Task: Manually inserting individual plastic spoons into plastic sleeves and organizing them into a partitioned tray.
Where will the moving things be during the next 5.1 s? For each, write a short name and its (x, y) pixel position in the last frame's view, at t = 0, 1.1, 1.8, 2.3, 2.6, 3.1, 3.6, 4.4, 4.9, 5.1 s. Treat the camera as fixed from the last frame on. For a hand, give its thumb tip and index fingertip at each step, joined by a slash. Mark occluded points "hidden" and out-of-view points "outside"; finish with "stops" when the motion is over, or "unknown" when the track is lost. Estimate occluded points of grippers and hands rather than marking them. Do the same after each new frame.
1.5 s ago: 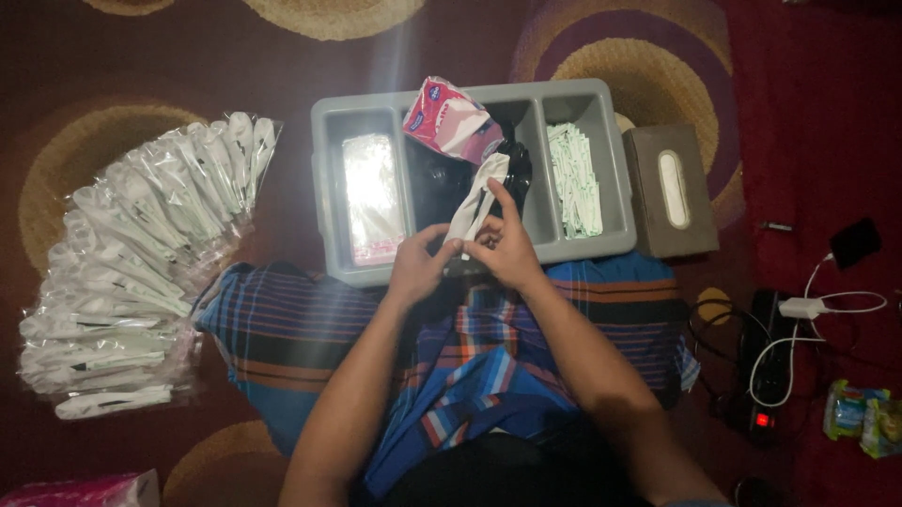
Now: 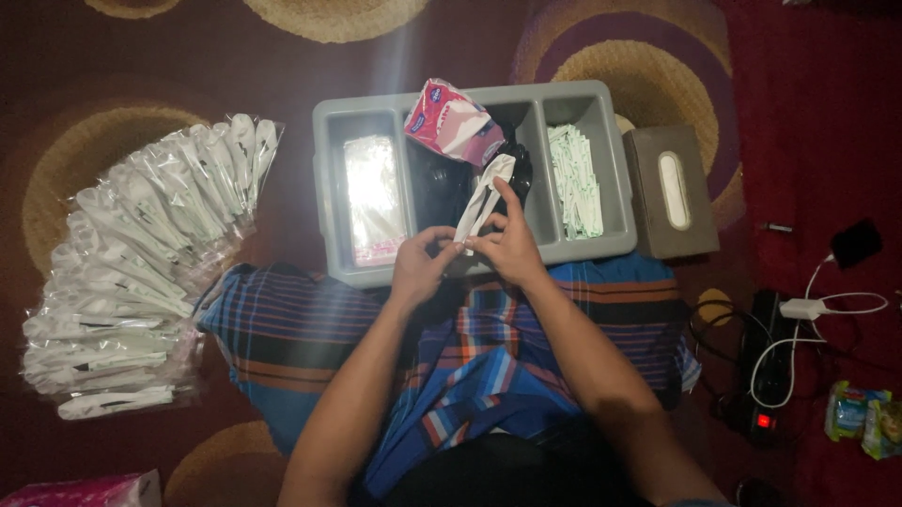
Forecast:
left hand: (461, 248)/(456, 237) (466, 250)/(459, 243) (466, 251)/(462, 249) (467, 255)/(466, 253) (466, 254)/(465, 254) (466, 256)/(465, 257) (465, 253)/(464, 256) (463, 254)/(461, 257) (472, 257)/(458, 242) (474, 259)/(458, 237)

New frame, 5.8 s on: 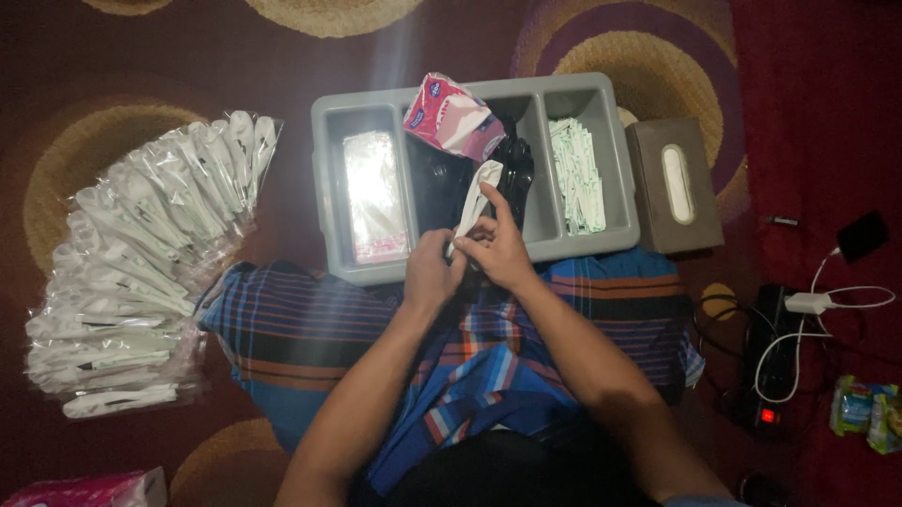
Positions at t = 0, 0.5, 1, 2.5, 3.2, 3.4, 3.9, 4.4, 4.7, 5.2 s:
right hand: (455, 244)/(484, 186) (459, 240)/(490, 181) (465, 239)/(495, 179) (469, 234)/(504, 176) stops

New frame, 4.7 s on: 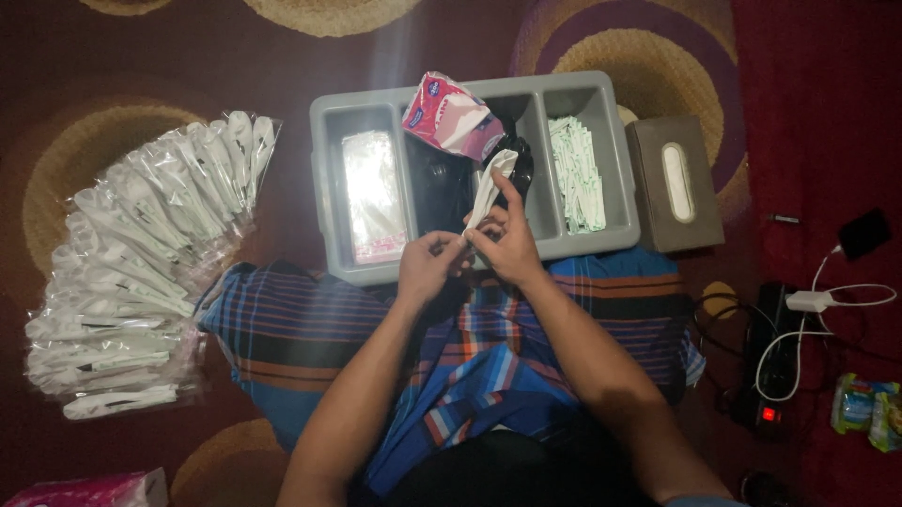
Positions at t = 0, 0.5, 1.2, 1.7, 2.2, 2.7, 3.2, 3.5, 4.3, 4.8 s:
white napkin-wrapped plastic spoon: (486, 193) (487, 193) (487, 193) (486, 193) (486, 193) (529, 175) (725, 170) (703, 168) (702, 160) (521, 191)
green-and-white wrapped toothpick: hidden hidden hidden hidden hidden hidden hidden hidden (601, 170) (468, 236)
left hand: (462, 242)/(462, 244) (461, 243)/(460, 244) (462, 247)/(457, 244) (461, 246)/(457, 244) (459, 247)/(458, 247) (423, 226)/(418, 221) (494, 218)/(491, 205) (591, 187)/(588, 189) (597, 172)/(587, 178) (468, 258)/(467, 246)
right hand: (467, 235)/(501, 173) (468, 233)/(502, 173) (469, 232)/(503, 173) (468, 233)/(500, 173) (468, 233)/(500, 173) (507, 206)/(555, 154) (684, 191)/(747, 162) (665, 187)/(733, 159) (664, 181)/(727, 150) (508, 240)/(535, 177)

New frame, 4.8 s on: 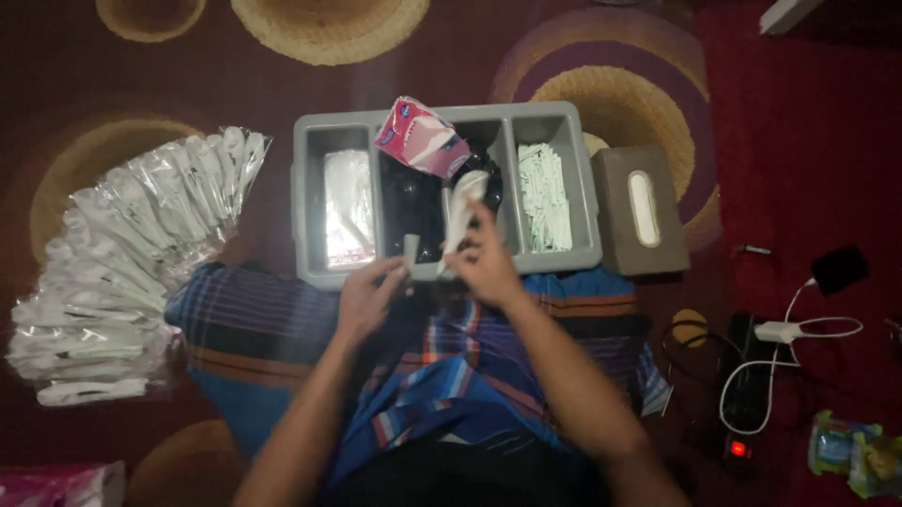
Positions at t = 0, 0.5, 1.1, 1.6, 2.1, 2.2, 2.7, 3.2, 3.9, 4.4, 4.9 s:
white napkin-wrapped plastic spoon: (461, 214) (418, 241) stops
green-and-white wrapped toothpick: (410, 253) (409, 274) stops
left hand: (407, 275)/(409, 264) (404, 285)/(402, 275) stops
right hand: (447, 260)/(475, 201) (413, 281)/(427, 223) (415, 284)/(431, 227) (414, 279)/(427, 221) (416, 280)/(429, 221) (417, 281)/(429, 221) (415, 282)/(428, 221) (409, 290)/(424, 220) (410, 295)/(421, 225) stops

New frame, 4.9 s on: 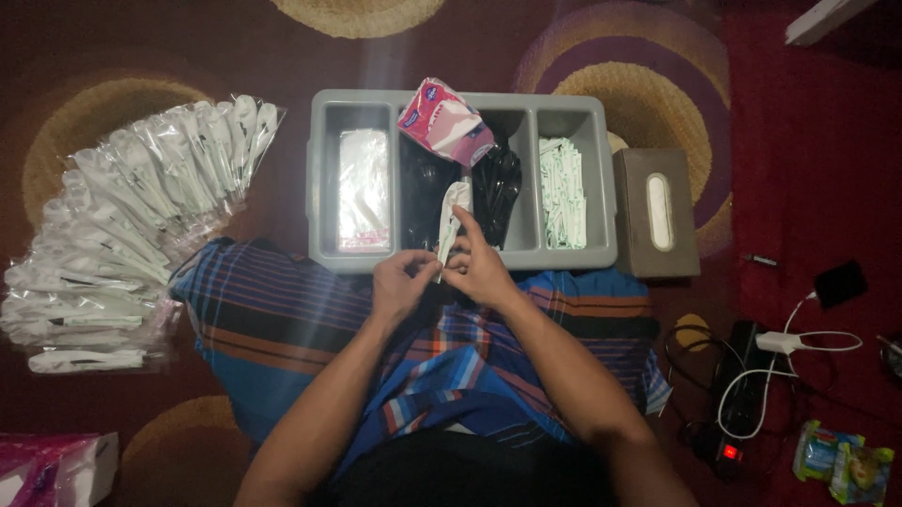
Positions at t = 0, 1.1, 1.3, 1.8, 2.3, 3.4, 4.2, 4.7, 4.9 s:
white napkin-wrapped plastic spoon: (451, 224) (452, 223) (451, 223) (453, 223) (453, 223) (526, 195) stops
left hand: (438, 267)/(433, 261) (437, 267)/(434, 260) (438, 268)/(435, 261) (440, 269)/(438, 262) (441, 269)/(438, 262) (431, 265)/(429, 259) (365, 223)/(362, 221) (364, 219)/(364, 217) (370, 207)/(369, 204)
right hand: (446, 276)/(459, 208) (450, 256)/(458, 207) (451, 257)/(460, 207) (451, 258)/(463, 206) (447, 260)/(462, 208) (517, 213)/(554, 171) stops

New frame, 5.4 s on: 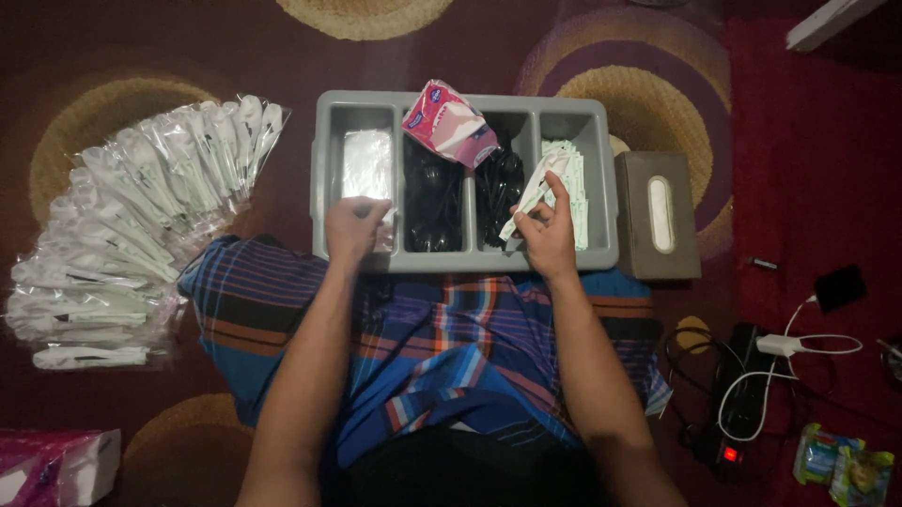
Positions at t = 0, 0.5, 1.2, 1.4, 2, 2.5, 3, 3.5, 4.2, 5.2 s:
white napkin-wrapped plastic spoon: (533, 194) (532, 194) (524, 195) (521, 197) (464, 220) (431, 252) (430, 253) (428, 254) (432, 253) (438, 250)
clear plastic sleeve: (369, 193) (371, 204) (380, 217) (386, 219) (381, 205) (390, 204) (396, 197) (401, 199) (408, 197) (411, 214)
left hand: (388, 204)/(380, 208) (378, 209)/(358, 193) (392, 211)/(386, 199) (389, 206)/(384, 197) (397, 210)/(378, 193) (404, 213)/(387, 194) (404, 214)/(389, 189) (409, 216)/(396, 190) (415, 216)/(404, 193) (424, 225)/(417, 204)
right hand: (519, 215)/(554, 174) (517, 216)/(552, 173) (513, 218)/(548, 176) (508, 220)/(541, 177) (459, 255)/(476, 203) (439, 287)/(432, 237) (441, 287)/(431, 240) (441, 288)/(430, 241) (443, 289)/(433, 238) (448, 285)/(440, 231)

